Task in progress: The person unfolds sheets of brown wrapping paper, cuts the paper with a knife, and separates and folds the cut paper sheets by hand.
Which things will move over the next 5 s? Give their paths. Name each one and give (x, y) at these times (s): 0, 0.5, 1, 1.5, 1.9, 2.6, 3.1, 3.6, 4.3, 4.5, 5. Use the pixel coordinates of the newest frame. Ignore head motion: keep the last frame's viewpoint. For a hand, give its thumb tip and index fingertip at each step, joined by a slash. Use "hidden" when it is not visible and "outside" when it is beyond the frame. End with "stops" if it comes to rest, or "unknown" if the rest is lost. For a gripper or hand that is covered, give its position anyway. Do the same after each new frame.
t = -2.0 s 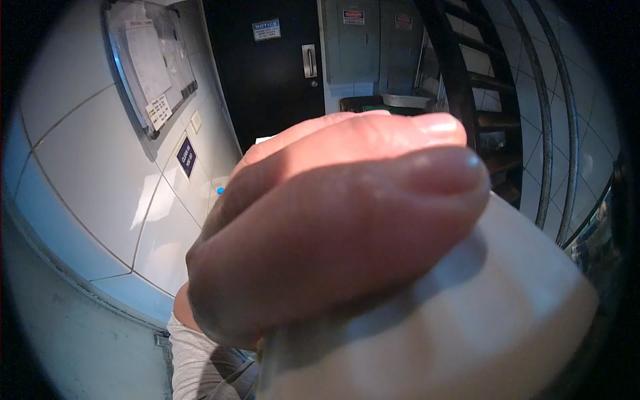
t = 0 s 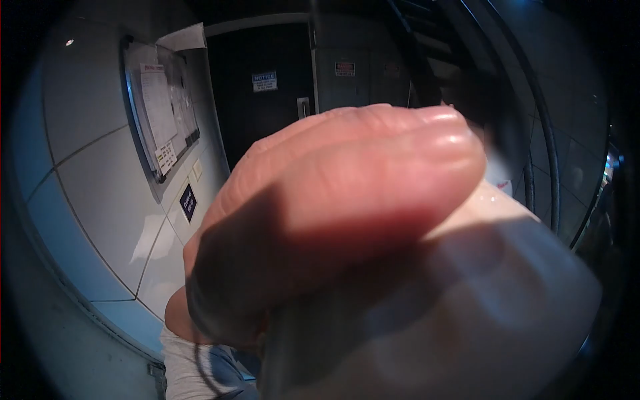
cream steel-lined tumbler: (440, 310) (503, 307) (455, 294) (378, 349) (355, 363) (273, 318) (231, 306) stops
round pinkish tumbler lid: hidden hidden hidden (401, 335) (364, 355) (274, 312) (228, 303) stops
crumpled white rag: hidden hidden (253, 330) (253, 330) (253, 330) (232, 314) (232, 322) (235, 318) (237, 328) stops
left hand: (422, 242)/(453, 147) (508, 254)/(543, 153) (441, 311)/(437, 221) (394, 362)/(369, 332) (373, 368)/(349, 344) (243, 336)/(244, 322) (237, 340)/(239, 333) (242, 338)/(238, 326) (264, 385)/(263, 379) (267, 342)/(271, 341) (317, 300)/(312, 294)

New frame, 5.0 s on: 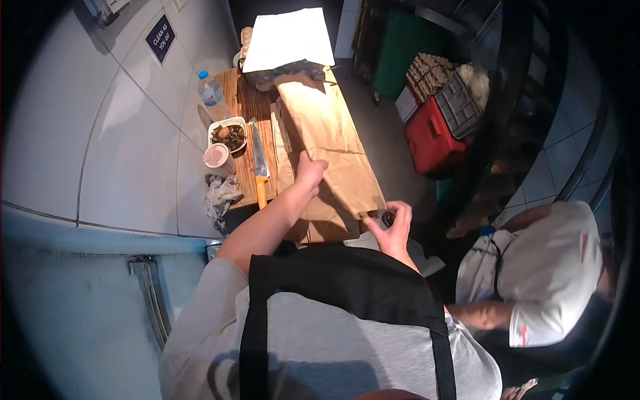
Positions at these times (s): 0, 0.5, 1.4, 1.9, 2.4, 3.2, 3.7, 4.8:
large brown paper sheet: hidden (320, 172) (326, 172) (288, 169) (320, 173) (269, 192) (363, 157) (533, 269)
folded brown paper sheets: (330, 155) (389, 145) (380, 151) (340, 146) (344, 146) (333, 156) hidden (336, 142)
left hand: (327, 162)/(320, 152) (321, 207)/(307, 193) (325, 191)/(316, 183) (274, 189)/(265, 170) (319, 149)/(315, 129) (256, 213)/(236, 199) (266, 128)/(250, 97) (486, 201)/(495, 176)
right hand: (366, 220)/(385, 200) (431, 183)/(431, 178) (408, 200)/(400, 200) (369, 229)/(366, 213) (361, 196)/(346, 187) (342, 208)/(337, 167) (434, 208)/(455, 188) (575, 304)/(577, 299)

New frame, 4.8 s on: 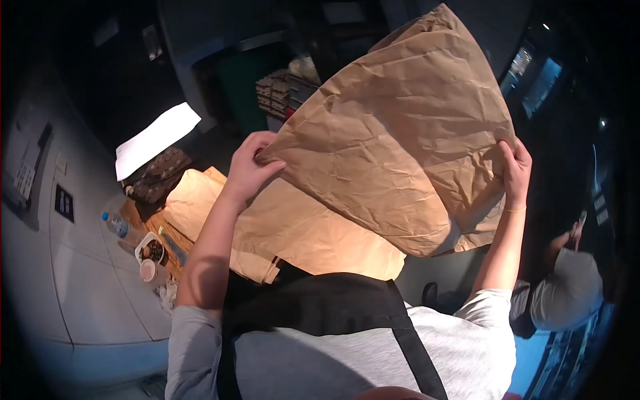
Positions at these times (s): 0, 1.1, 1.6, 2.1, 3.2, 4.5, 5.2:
large brown paper sheet: (390, 160) (429, 122) (434, 147) (407, 129) (394, 109) (301, 154) (292, 219)
left hand: (285, 159)/(277, 137) (386, 168)/(380, 151) (416, 122)/(435, 111) (346, 112)/(342, 89) (156, 213)/(138, 200) (392, 337)/(370, 354) (500, 388)/(513, 395)
right hand: (492, 136)/(490, 131) (481, 120)/(479, 110) (503, 137)/(468, 93) (462, 55)/(464, 54) (449, 24)/(450, 21) (238, 29)/(229, 29) (174, 149)/(171, 155)

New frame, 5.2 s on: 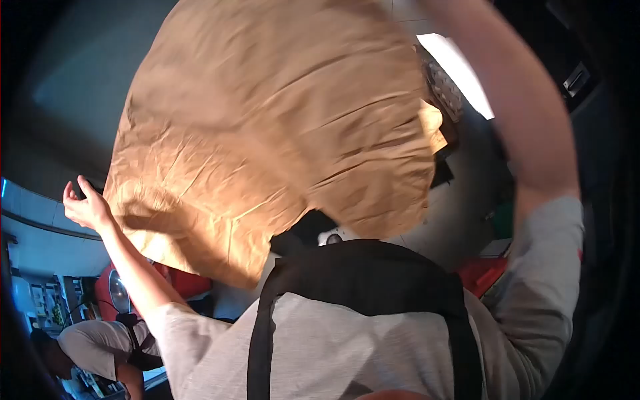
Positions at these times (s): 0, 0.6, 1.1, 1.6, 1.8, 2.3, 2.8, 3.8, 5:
yellow-handled knife: (348, 94) (348, 94) (349, 90) (350, 82) (344, 88) (354, 90) (424, 111) (471, 106) (467, 136)
large brown paper sheet: (275, 135) (228, 203) (206, 188) (221, 172) (228, 176) (237, 186) (368, 116) (402, 142) (408, 160)
left hand: (79, 177)/(71, 182) (166, 199)/(157, 193) (119, 211)/(110, 200) (127, 192)/(114, 180) (141, 206)/(120, 193) (118, 201)/(92, 177) (399, 37)/(391, 27) (422, 125)/(422, 115) (453, 152)/(453, 141)
right hand: outside (234, 119)/(235, 126) (317, 98)/(316, 115) (317, 102)/(318, 98) (312, 104)/(314, 96) (322, 101)/(324, 102) (430, 132)/(425, 117) (514, 113)/(504, 102) (488, 146)/(484, 139)

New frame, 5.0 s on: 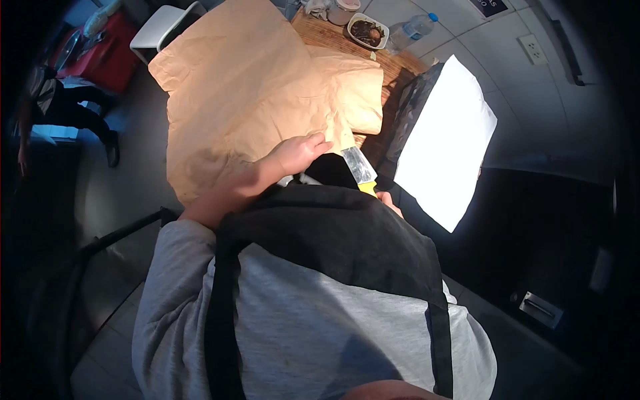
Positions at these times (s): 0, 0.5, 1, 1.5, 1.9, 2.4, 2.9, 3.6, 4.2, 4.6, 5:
yellow-handled knife: (360, 168) (366, 155) (360, 137) (362, 114) (375, 79) (524, 183) (470, 236) (481, 206) (486, 187) (485, 172) (485, 158)
large brown paper sheet: (250, 100) (260, 105) (243, 91) (228, 81) (274, 45) (527, 182) (461, 164) (474, 185) (484, 197) (488, 188) (472, 160)
left hand: (314, 153)/(330, 145) (325, 150)/(334, 146) (313, 135)/(320, 131) (304, 130)/(310, 127) (322, 118)/(333, 115) (499, 235)/(512, 227) (466, 233)/(473, 234) (472, 228)/(475, 222) (480, 226)/(485, 221) (493, 199)/(494, 191) (464, 165)/(460, 142)
right hand: (368, 205)/(378, 196) (369, 195)/(383, 182) (365, 178)/(381, 162) (373, 160)/(388, 146) (377, 126)/(393, 108) (501, 221)/(515, 208) (465, 239)/(472, 232) (477, 217)/(480, 204) (486, 200)/(488, 187) (488, 188)/(488, 177) (487, 176)/(487, 163)

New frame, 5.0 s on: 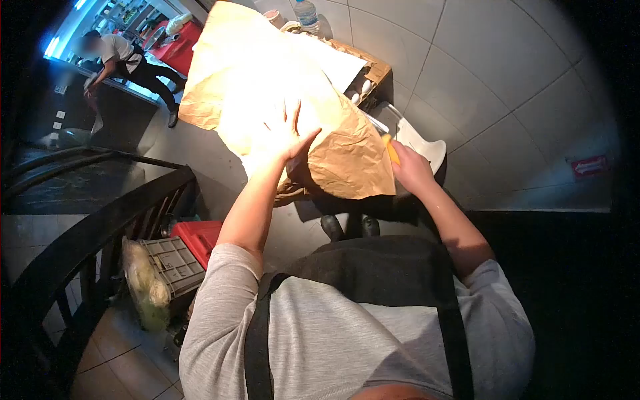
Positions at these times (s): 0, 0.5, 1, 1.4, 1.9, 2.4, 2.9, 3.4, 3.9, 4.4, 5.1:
yellow-handled knife: (379, 128) (380, 118) (367, 109) (354, 90) (319, 62) (286, 42) (275, 15) (241, 12) (307, 32) (356, 57) hidden
large brown paper sheet: (280, 108) (270, 116) (264, 114) (258, 104) (254, 99) (244, 94) hidden hidden hidden (261, 74) (239, 97)
left hand: (318, 131)/(296, 98) (310, 135)/(290, 102) (304, 121)/(272, 86) (303, 123)/(271, 85) (304, 125)/(273, 84) (302, 126)/(283, 86) unknown
right hand: (391, 160)/(395, 141) (396, 150)/(402, 135) (377, 136)/(381, 120) (376, 112)/(381, 100) (337, 75)/(339, 62) (315, 53)/(317, 41) (311, 18)/(311, 9) (268, 11)/(266, 3) outside (376, 75)/(379, 68) (266, 67)/(266, 60)

